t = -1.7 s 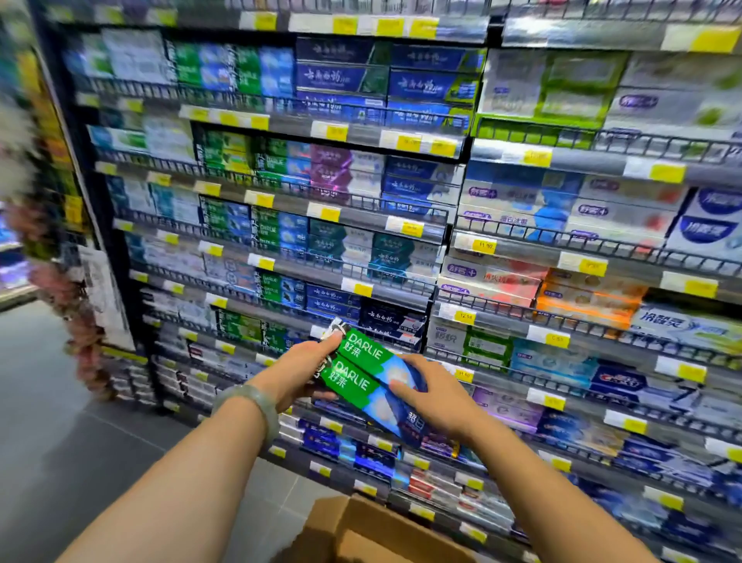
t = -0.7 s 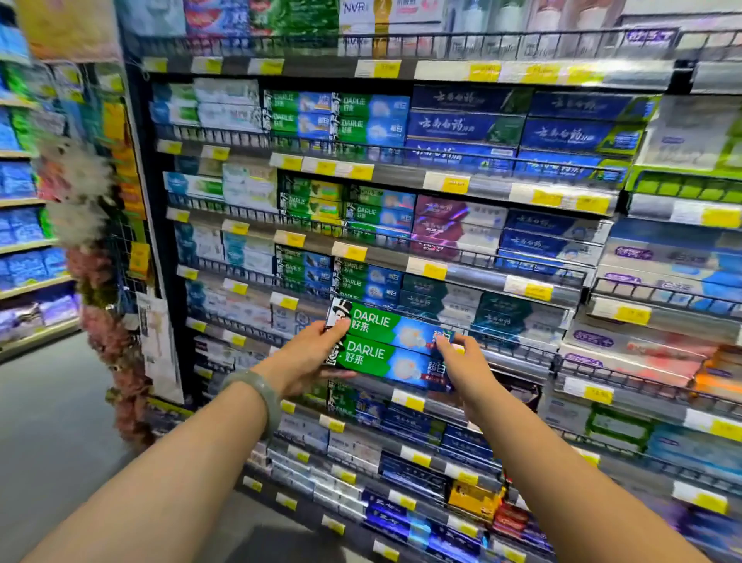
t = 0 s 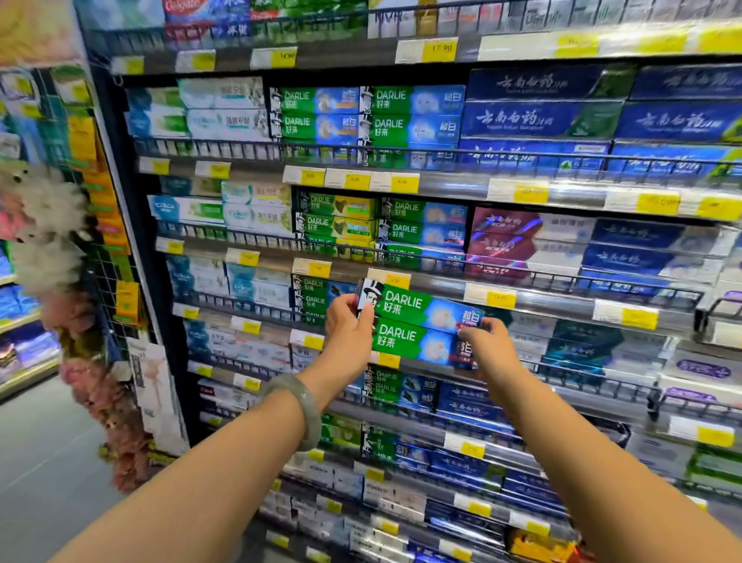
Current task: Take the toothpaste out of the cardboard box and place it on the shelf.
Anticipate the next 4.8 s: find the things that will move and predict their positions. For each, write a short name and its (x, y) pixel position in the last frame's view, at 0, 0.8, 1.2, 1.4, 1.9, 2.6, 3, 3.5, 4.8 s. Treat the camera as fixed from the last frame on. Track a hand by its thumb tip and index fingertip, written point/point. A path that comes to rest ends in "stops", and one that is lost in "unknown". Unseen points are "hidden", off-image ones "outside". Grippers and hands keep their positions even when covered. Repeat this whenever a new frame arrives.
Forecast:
pair of green and blue Darlie toothpaste boxes: (421, 326) (422, 239) (434, 240) (435, 240) (434, 239) (431, 238) (434, 233) (434, 233) hidden
left hand: (367, 300)/(356, 293) (377, 218)/(365, 212) (395, 227)/(382, 220) (395, 237)/(388, 219) (388, 245)/(389, 216) (407, 264)/(410, 227) (443, 286)/(457, 263) (526, 452)/(530, 462) outside
right hand: (457, 331)/(464, 321) (449, 243)/(473, 215) (448, 247)/(478, 217) (447, 247)/(479, 217) (442, 245)/(473, 213) (449, 249)/(476, 219) (468, 293)/(477, 283) outside outside

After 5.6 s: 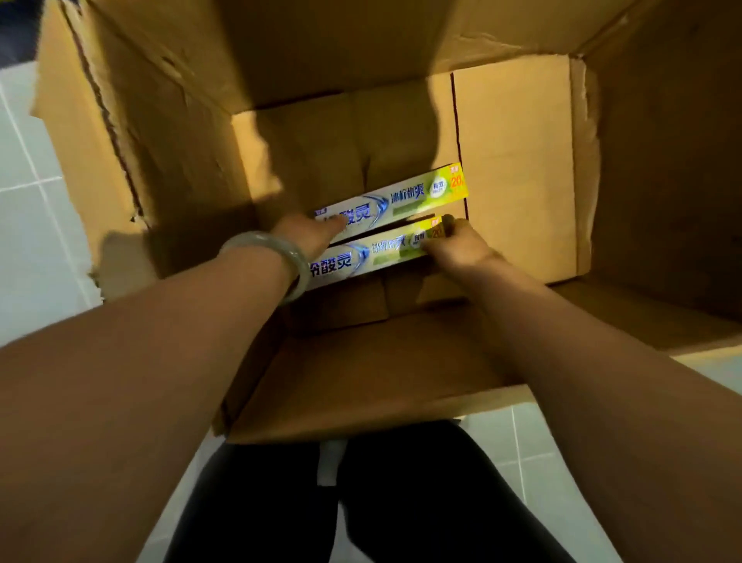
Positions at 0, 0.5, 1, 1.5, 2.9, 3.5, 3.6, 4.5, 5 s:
white and lime Lengsuanling toothpaste box: (388, 203) (401, 191) (276, 209) hidden hidden hidden hidden hidden hidden
white and lime Lengsuanling toothpaste box: (373, 252) (357, 268) (475, 327) hidden hidden hidden hidden hidden hidden
left hand: (344, 218)/(319, 236) (368, 193)/(327, 200) (279, 194)/(189, 159) unknown
right hand: (419, 240)/(436, 227) (380, 266)/(405, 259) (479, 332)/(535, 336) unknown

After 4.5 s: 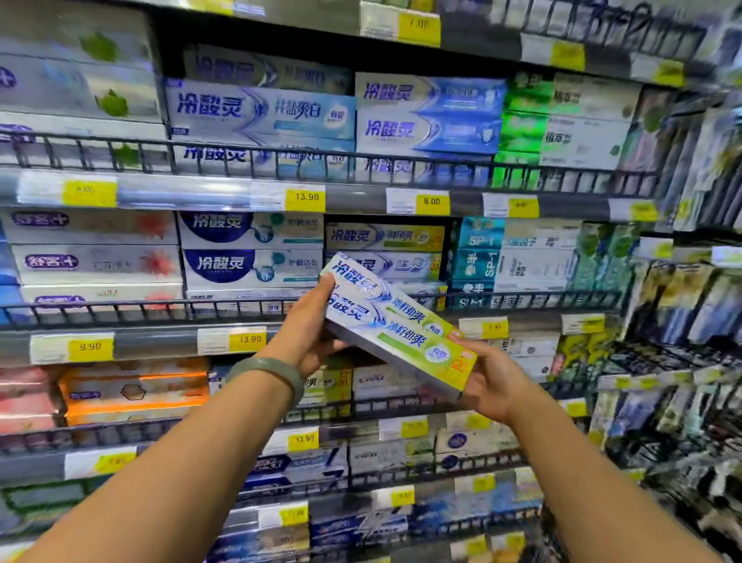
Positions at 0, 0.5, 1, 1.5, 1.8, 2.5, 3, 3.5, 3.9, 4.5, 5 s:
white and lime Lengsuanling toothpaste box: (394, 345) (372, 307) (394, 280) (392, 270) stops
white and lime Lengsuanling toothpaste box: (392, 304) (378, 269) (401, 245) (391, 239) (391, 239) (388, 245) (397, 249) (392, 245) stops
left hand: (332, 275)/(351, 288) (316, 246)/(330, 257) (343, 241)/(349, 252) (345, 265)/(328, 240) (341, 266)/(320, 236) (339, 271)/(322, 248) (347, 268)/(328, 252) (339, 279)/(326, 249) (344, 276)/(333, 255) (339, 278)/(324, 245) (347, 279)/(331, 248)
right hand: (439, 343)/(426, 340) (412, 306)/(412, 303) (450, 240)/(461, 254) (435, 236)/(439, 244) (434, 243)/(439, 248) (436, 280)/(462, 240) (442, 272)/(465, 246) (440, 242)/(457, 240) (457, 264)/(458, 240) (458, 274)/(453, 252) (458, 268)/(453, 250)

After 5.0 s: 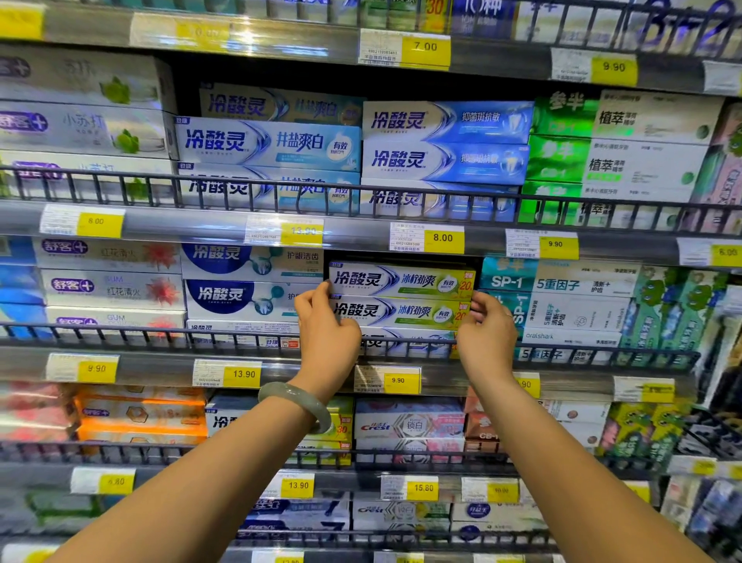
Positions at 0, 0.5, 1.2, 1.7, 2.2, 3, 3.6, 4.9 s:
left hand: (345, 320)/(333, 284) (344, 321)/(335, 287) (255, 352)/(252, 315) outside unknown
right hand: (477, 314)/(474, 291) (478, 316)/(476, 293) (406, 341)/(401, 321) (98, 435)/(90, 422) outside outside outside outside

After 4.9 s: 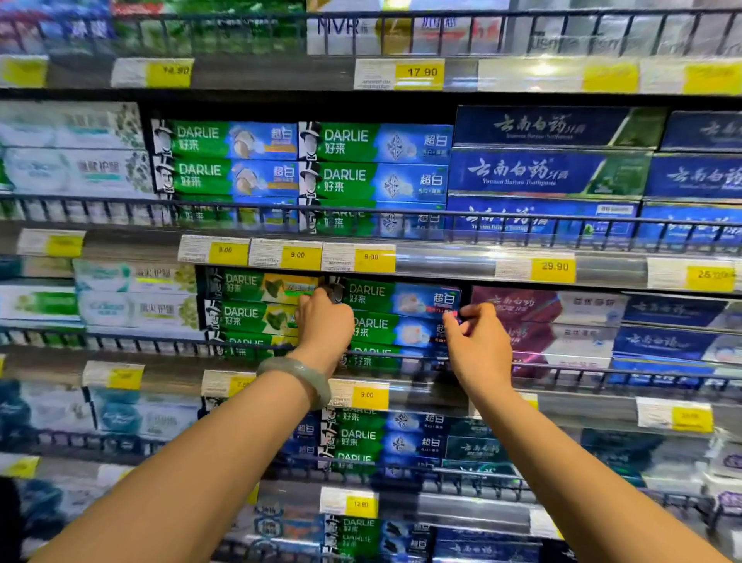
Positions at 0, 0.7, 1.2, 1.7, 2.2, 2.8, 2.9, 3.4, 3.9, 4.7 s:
pair of green and blue Darlie toothpaste boxes: (394, 313) (402, 314) (404, 314) (403, 313) (405, 313) (407, 312) (406, 313) (419, 315) stops
left hand: (333, 314)/(323, 293) (333, 321)/(337, 294) (325, 320)/(329, 296) (325, 320)/(330, 297) (327, 320)/(333, 297) (328, 320)/(332, 293) (313, 326)/(318, 291) (206, 317)/(205, 286) (207, 320)/(207, 304) (210, 319)/(210, 290)
right hand: (449, 311)/(460, 315) (468, 323)/(470, 317) (466, 350)/(462, 328) (465, 346)/(466, 330) (468, 335)/(472, 309) (456, 340)/(466, 308) (437, 335)/(441, 310) (311, 322)/(319, 303) (311, 331)/(328, 302) (310, 327)/(331, 293)

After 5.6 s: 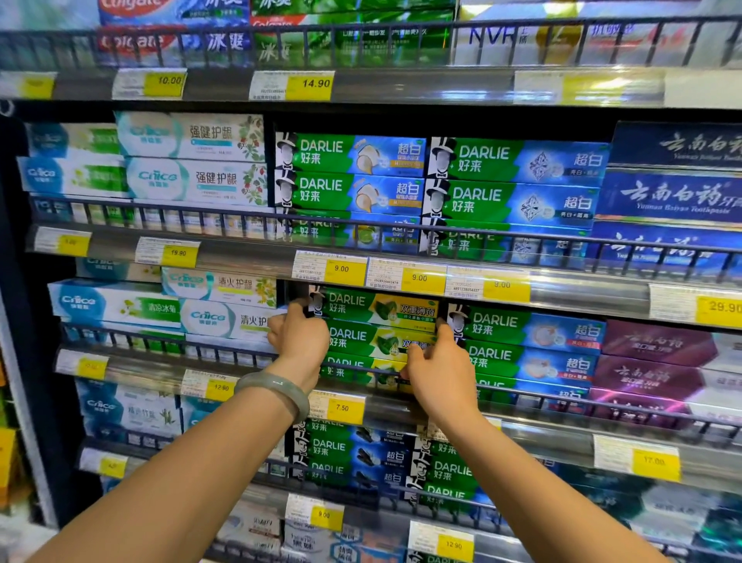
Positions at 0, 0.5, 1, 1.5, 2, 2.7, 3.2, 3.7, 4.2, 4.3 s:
left hand: (303, 332)/(302, 301) (305, 335)/(306, 303) (307, 333)/(303, 303) (312, 336)/(312, 304) (311, 335)/(309, 305) (187, 324)/(172, 299) (165, 312)/(163, 279) (172, 319)/(175, 278) (182, 319)/(180, 280) (185, 323)/(176, 282)
right hand: (411, 341)/(436, 317) (413, 348)/(433, 316) (415, 348)/(439, 300) (425, 361)/(434, 314) (416, 361)/(426, 311) (303, 345)/(313, 304) (261, 331)/(292, 296) (264, 332)/(293, 291) (266, 339)/(293, 301) (269, 347)/(292, 307)

